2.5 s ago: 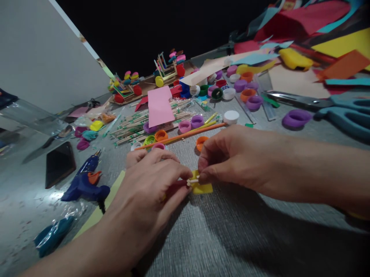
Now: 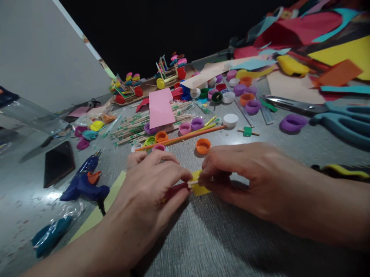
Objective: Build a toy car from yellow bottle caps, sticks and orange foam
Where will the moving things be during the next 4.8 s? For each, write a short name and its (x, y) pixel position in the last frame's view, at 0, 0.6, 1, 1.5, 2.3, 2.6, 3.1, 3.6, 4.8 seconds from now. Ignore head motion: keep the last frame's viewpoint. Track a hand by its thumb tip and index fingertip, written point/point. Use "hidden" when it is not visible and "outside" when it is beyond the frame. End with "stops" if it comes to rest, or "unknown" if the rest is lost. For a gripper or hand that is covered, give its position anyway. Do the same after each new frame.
right hand: (212, 179)/(208, 187) (220, 186)/(212, 193) (217, 179)/(212, 189) (215, 177)/(217, 187) (213, 178)/(214, 187) (215, 177)/(215, 188) (214, 178)/(214, 187) (215, 178)/(214, 187) (216, 180)/(213, 189)

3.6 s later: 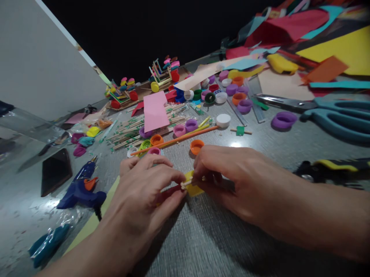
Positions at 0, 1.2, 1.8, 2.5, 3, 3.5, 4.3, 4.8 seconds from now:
toy car chassis of yellow caps, sticks and pink strip: (186, 185) (186, 186) (186, 186) (187, 187) (175, 195) (177, 194) (191, 187) (190, 187)
left hand: (179, 185)/(185, 185) (179, 185)/(186, 186) (179, 184)/(186, 185) (181, 190)/(186, 187) (177, 198)/(176, 171) (184, 199)/(181, 183) (191, 191)/(182, 196) (195, 191)/(184, 196)
right hand: (208, 180)/(206, 188) (209, 181)/(206, 191) (208, 182)/(207, 191) (205, 183)/(194, 178) (222, 191)/(212, 175) (206, 182)/(210, 180) (209, 178)/(217, 189) (206, 177)/(216, 187)

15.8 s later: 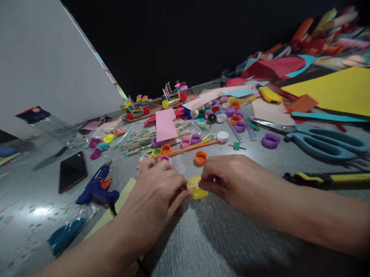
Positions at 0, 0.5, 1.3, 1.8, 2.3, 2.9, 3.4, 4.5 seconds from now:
toy car chassis of yellow caps, sticks and pink strip: (194, 189) (194, 188) (194, 189) (194, 189) (193, 187) (175, 200) stops
left hand: (191, 191)/(185, 196) (190, 189)/(184, 196) (190, 191)/(184, 198) (189, 190)/(185, 195) (189, 191)/(184, 194) (155, 195)/(155, 165) (159, 221)/(154, 185) (109, 230)/(120, 229)
right hand: (205, 182)/(212, 189) (205, 183)/(211, 190) (205, 182)/(210, 190) (205, 182)/(209, 189) (206, 185)/(208, 188) (237, 210)/(232, 207) (243, 234)/(225, 218) outside

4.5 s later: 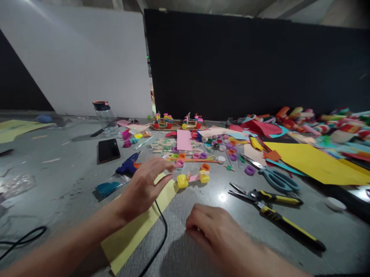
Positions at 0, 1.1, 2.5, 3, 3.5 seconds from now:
left hand: (172, 173)/(173, 177) (187, 184)/(186, 177) (174, 175)/(177, 181) unknown
right hand: (190, 228)/(190, 235) (193, 229)/(194, 234) (202, 135)/(203, 131) (202, 132)/(202, 128) (185, 148)/(184, 144)

